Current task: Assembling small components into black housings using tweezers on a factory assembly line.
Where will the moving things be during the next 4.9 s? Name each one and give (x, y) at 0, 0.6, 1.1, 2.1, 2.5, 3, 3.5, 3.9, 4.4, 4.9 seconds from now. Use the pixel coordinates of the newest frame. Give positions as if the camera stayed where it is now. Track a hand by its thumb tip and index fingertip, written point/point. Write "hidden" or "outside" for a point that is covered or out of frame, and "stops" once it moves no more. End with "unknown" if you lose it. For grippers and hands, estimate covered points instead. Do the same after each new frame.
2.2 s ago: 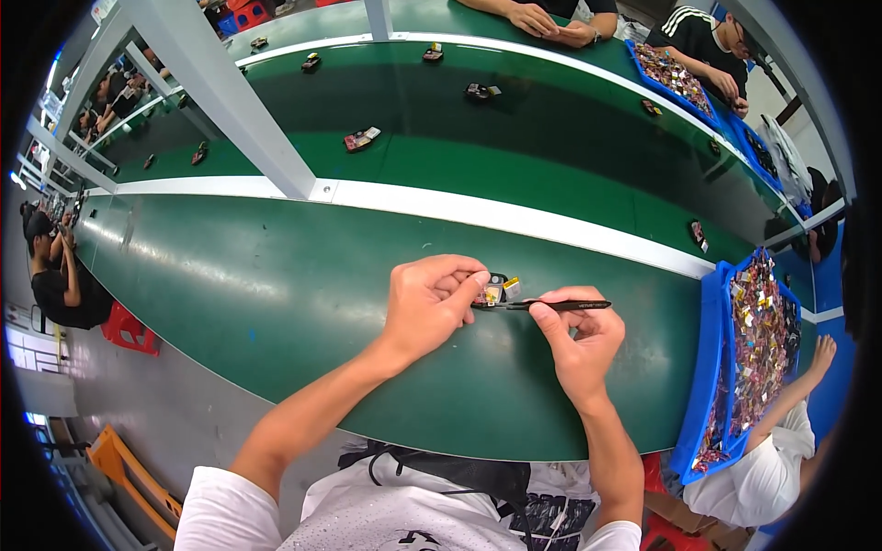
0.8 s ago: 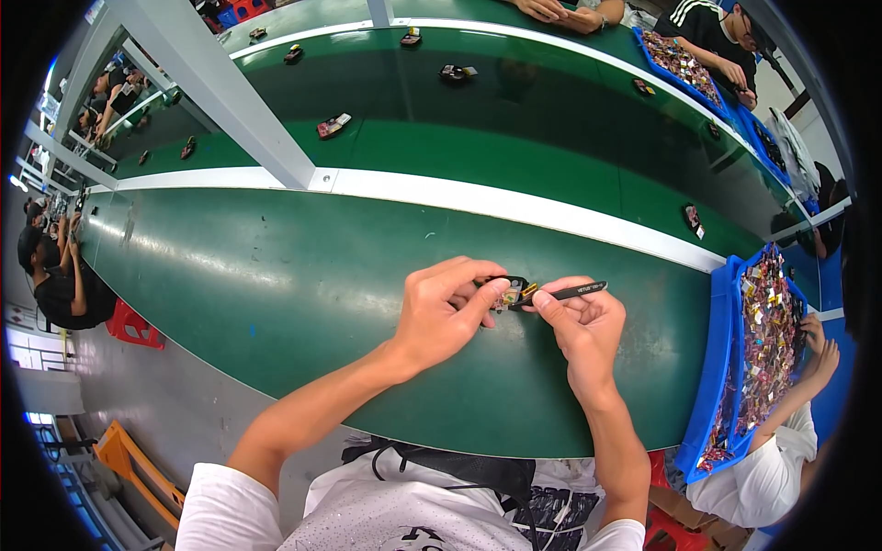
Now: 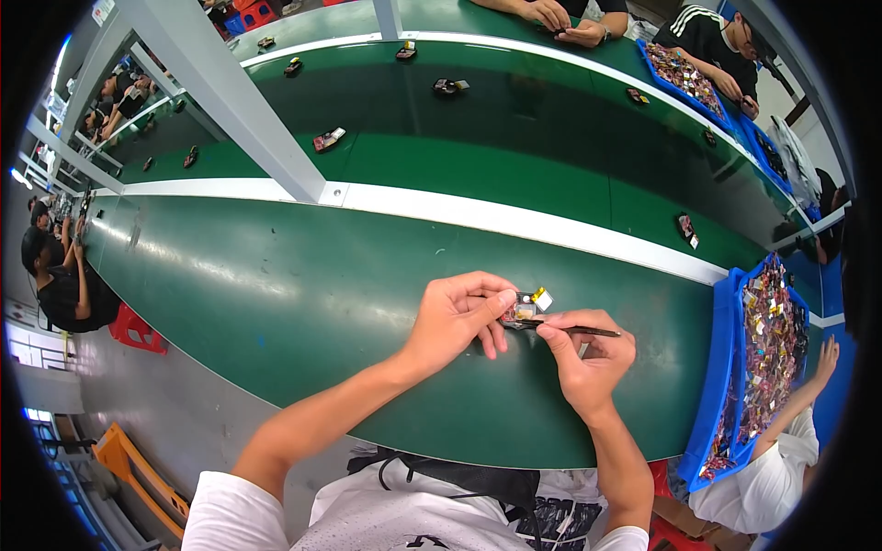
black tweezers: (565, 328) (566, 335) (564, 334) (559, 335) (558, 342) (549, 345) (553, 343) (560, 336) (561, 310) (573, 308)
black housing with circuit board: (522, 309) (517, 310) (510, 306) (502, 307) (503, 304) (515, 314) (546, 325) (562, 320) (455, 219) (355, 136)
black housing with circuit board: (686, 227) (686, 227) (686, 227) (686, 227) (686, 227) (686, 227) (686, 227) (686, 227) (686, 227) (638, 222)
left hand: (509, 294)/(518, 295) (509, 295)/(516, 293) (506, 291)/(516, 292) (502, 293)/(512, 292) (512, 308)/(513, 293) (506, 306)/(503, 294) (516, 294)/(508, 290) (518, 285)/(512, 279) (420, 111)/(400, 111) (603, 191)/(600, 184)
right hand: (546, 322)/(552, 320) (540, 328)/(547, 326) (538, 327)/(547, 327) (534, 332)/(543, 329) (528, 331)/(533, 331) (523, 332)/(524, 336) (526, 332)/(533, 335) (534, 325)/(541, 327) (546, 301)/(557, 301) (556, 304)/(566, 302)

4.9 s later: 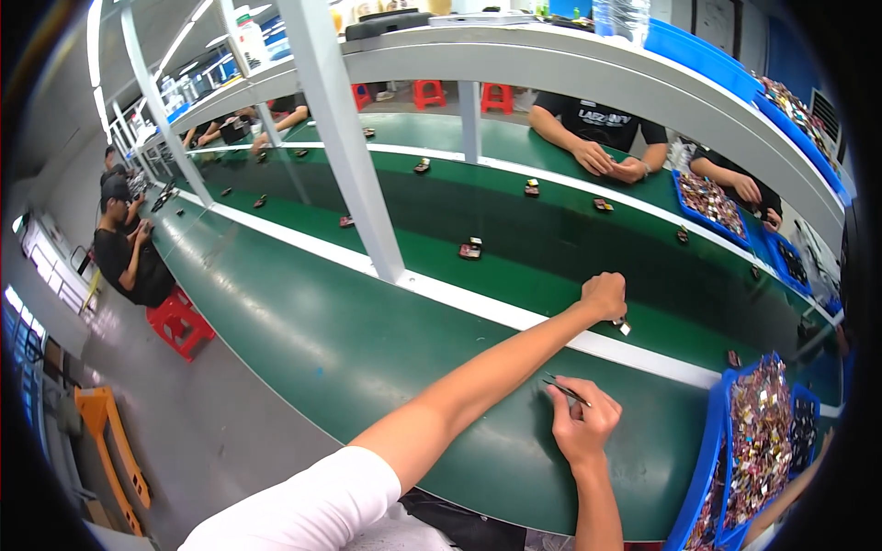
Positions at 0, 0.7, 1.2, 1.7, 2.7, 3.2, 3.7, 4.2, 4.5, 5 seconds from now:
black tweezers: (568, 393) (584, 385) (570, 394) (572, 393) (574, 407) (574, 404) (576, 400) (568, 406) (563, 414) (558, 413)
black housing with circuit board: (619, 321) (518, 350) (523, 365) (526, 367) (535, 373) (535, 374) (536, 374) (534, 369) (532, 371) (530, 375)
left hand: (618, 310)/(615, 303) (512, 347)/(514, 346) (525, 373)/(527, 365) (529, 377)/(532, 367) (530, 370)/(541, 376) (532, 374)/(543, 375) (533, 380)/(542, 375) (531, 375)/(540, 369) (532, 378)/(538, 372) (530, 382)/(534, 372)
right hand: (556, 390)/(562, 386) (568, 384)/(575, 380) (555, 393)/(564, 389) (559, 392)/(567, 388) (554, 397)/(560, 398) (554, 398)/(561, 397) (555, 397)/(563, 395) (549, 399)/(557, 396) (544, 401)/(548, 400) (541, 401)/(542, 404)

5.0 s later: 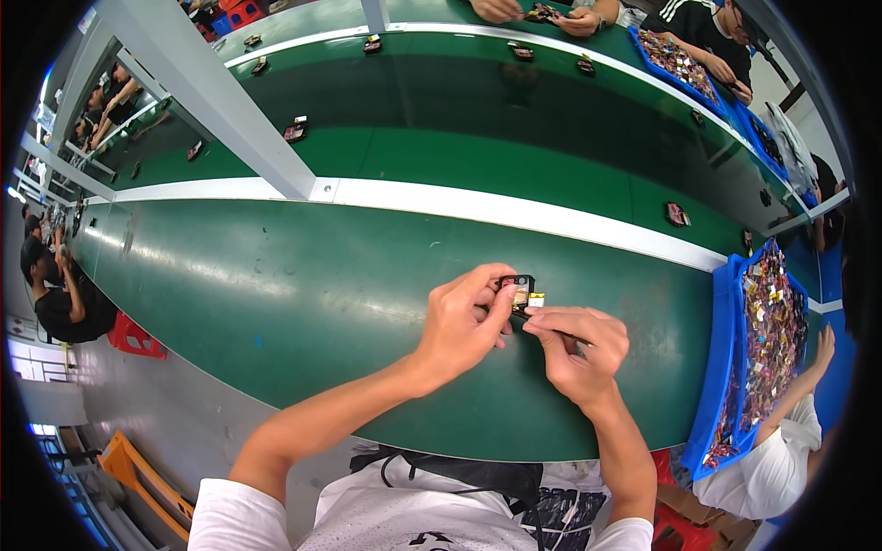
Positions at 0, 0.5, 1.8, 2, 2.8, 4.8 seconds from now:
black tweezers: (560, 332) (557, 325) (579, 287) (575, 289) (575, 297) (576, 313)
black housing with circuit board: (518, 295) (519, 297) (382, 146) stops
left hand: (513, 291)/(515, 275) (505, 282)/(507, 272) (502, 291)/(510, 285) (505, 300)/(517, 289) (509, 312)/(514, 307) (517, 328)/(510, 321)
right hand: (534, 318)/(537, 323) (532, 315)/(535, 317) (567, 291)/(571, 280) (566, 291)/(570, 280) (561, 300)/(566, 292) (556, 317)/(569, 313)

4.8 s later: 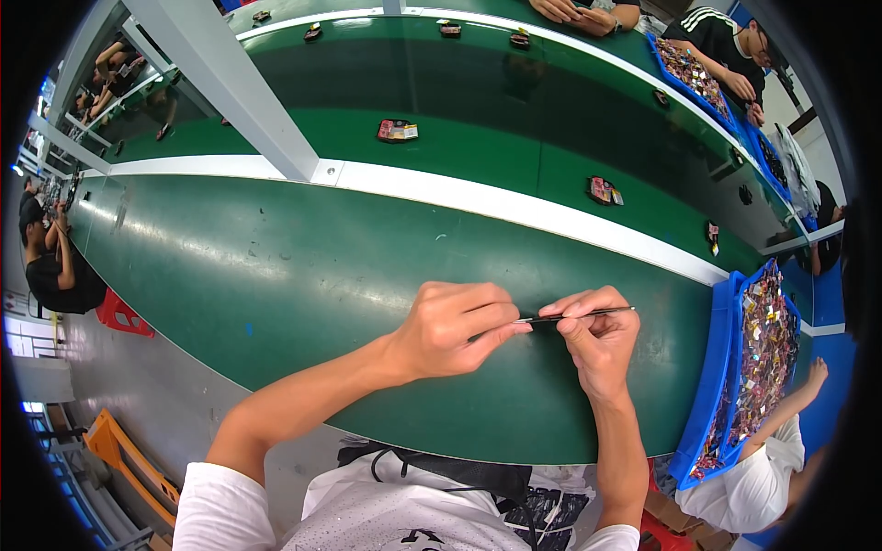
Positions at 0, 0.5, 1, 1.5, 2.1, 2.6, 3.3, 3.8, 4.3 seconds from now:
black tweezers: (579, 315) (573, 295) (561, 286) (570, 276) (588, 302) (565, 314) stops
black housing with circuit board: (605, 191) (605, 191) (605, 191) (566, 181) (512, 293) stops
left hand: (517, 327)/(511, 319) (492, 278)/(501, 274) (492, 204)/(498, 201) (555, 165)/(540, 168) (497, 274)/(492, 270) (509, 284)/(503, 278) stops
right hand: (557, 319)/(571, 315) (554, 298)/(563, 286) (539, 291)/(546, 281) (549, 278)/(557, 271) (564, 300)/(572, 294) (545, 312)/(555, 307) stops

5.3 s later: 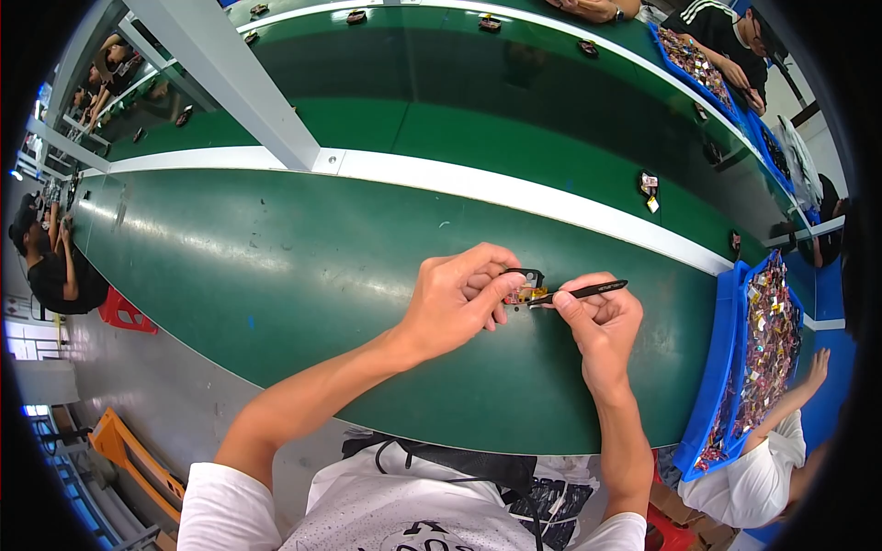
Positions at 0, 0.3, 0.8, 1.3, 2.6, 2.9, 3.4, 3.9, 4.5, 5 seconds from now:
black tweezers: (579, 292) (582, 303) (582, 318) (581, 316) (572, 323) (568, 335) (554, 325) (570, 294) stops
black housing with circuit board: (522, 287) (527, 288) (529, 286) (529, 286) (526, 285) (521, 287) (526, 289) (446, 121) (422, 116) (422, 116)
black housing with circuit board: (648, 185) (648, 185) (648, 185) (648, 185) (648, 185) (648, 185) (648, 185) (648, 185) (598, 183) (582, 178)
left hand: (514, 279)/(515, 267) (514, 279)/(522, 268) (517, 276)/(524, 265) (516, 279)/(521, 266) (513, 276)/(519, 267) (519, 287)/(518, 272) (513, 278)/(510, 263) (414, 87)/(396, 81) (544, 141)/(543, 134) (532, 145)/(516, 142)
right hand: (559, 296)/(566, 288) (560, 299)/(569, 296) (552, 305)/(560, 305) (551, 306)/(563, 304) (540, 312)/(552, 309) (533, 317)/(540, 320) (529, 311)/(536, 313) (550, 287)/(564, 285) (547, 292)/(561, 291) (547, 294)/(563, 292)

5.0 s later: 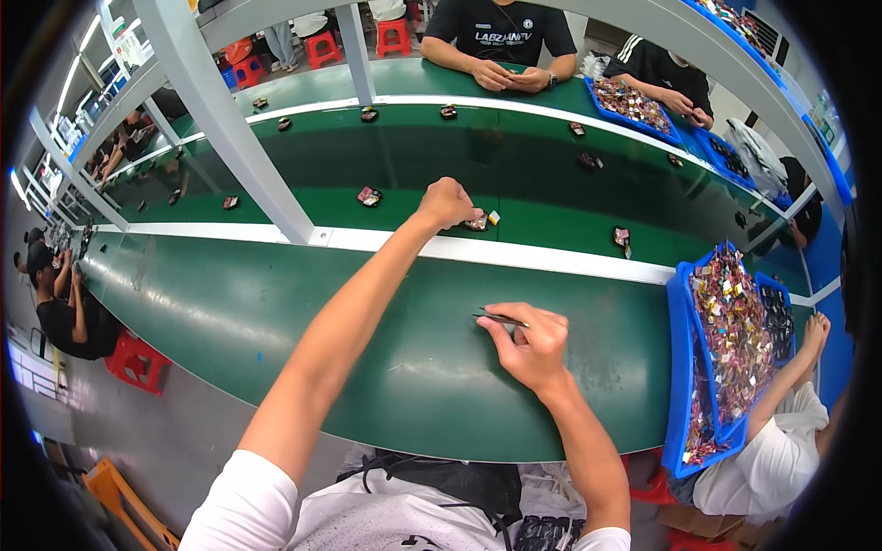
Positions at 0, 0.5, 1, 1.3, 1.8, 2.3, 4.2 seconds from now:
black tweezers: (502, 318) (522, 308) (516, 315) (516, 315) (514, 315) (518, 310) (509, 329)
black housing with circuit board: (475, 219) (455, 296) (456, 305) stops
left hand: (477, 211)/(464, 211) (453, 287)/(452, 289) (462, 308)/(463, 305) stops
right hand: (486, 319)/(496, 315) (502, 314)/(509, 304) (498, 317)/(505, 312) (500, 317)/(506, 310) (497, 318)/(504, 311) (503, 312)/(505, 311) (489, 328)/(497, 324)

